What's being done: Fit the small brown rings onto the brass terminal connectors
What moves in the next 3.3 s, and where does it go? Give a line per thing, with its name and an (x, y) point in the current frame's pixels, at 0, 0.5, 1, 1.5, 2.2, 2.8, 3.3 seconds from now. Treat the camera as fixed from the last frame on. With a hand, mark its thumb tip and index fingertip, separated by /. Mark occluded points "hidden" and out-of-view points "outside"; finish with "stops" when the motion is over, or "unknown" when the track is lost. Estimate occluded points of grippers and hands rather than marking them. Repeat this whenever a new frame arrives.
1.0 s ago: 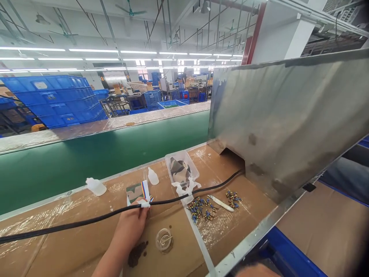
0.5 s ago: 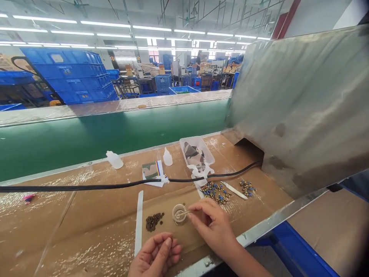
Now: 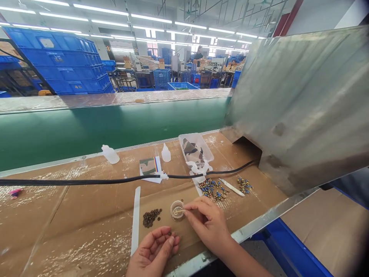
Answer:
right hand: (188, 212)/(184, 211) (185, 213)/(183, 213) (185, 214)/(182, 213) (186, 212)/(183, 214) (186, 212)/(183, 213) (185, 232)/(179, 234) (181, 238)/(176, 241)

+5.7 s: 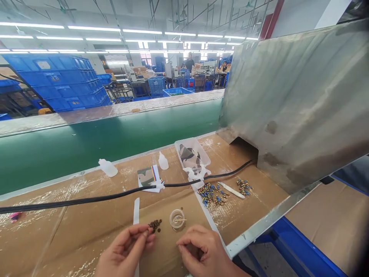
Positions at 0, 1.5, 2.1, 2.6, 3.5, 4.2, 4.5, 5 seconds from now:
thin wooden toothpick: (181, 220) (181, 220) (181, 220) (181, 220) (180, 219) (178, 239) stops
left hand: (149, 225)/(146, 223) (133, 215)/(137, 206) (161, 230)/(162, 231) (173, 244)/(172, 239) (175, 248)/(173, 239) stops
right hand: (185, 250)/(177, 250) (186, 243)/(180, 248) (186, 241)/(182, 245) (190, 225)/(192, 220) (187, 218)/(184, 221) (188, 235)/(186, 240) (188, 235)/(186, 240) (187, 238)/(185, 242)

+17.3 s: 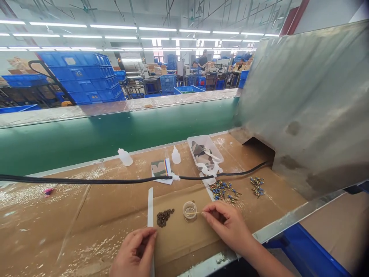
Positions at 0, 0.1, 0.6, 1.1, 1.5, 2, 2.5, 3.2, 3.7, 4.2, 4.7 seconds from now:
left hand: (157, 234)/(157, 232) (159, 233)/(159, 232) (166, 225)/(166, 224) unknown
right hand: (205, 213)/(204, 217) (205, 213)/(204, 216) (206, 213)/(205, 217) (206, 214)/(204, 217) (206, 214)/(204, 217) (206, 214)/(204, 217) (206, 214)/(204, 217) (206, 213)/(204, 217) (206, 214)/(204, 217) (205, 216)/(203, 215) (201, 212)/(198, 212)

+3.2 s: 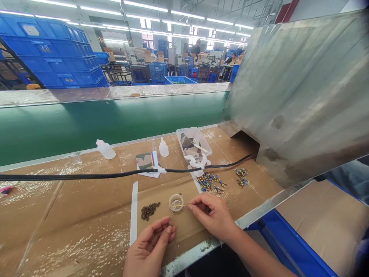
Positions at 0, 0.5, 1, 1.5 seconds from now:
right hand: (192, 206)/(190, 209) (192, 206)/(190, 210) (191, 208)/(190, 208) (187, 205)/(184, 205)

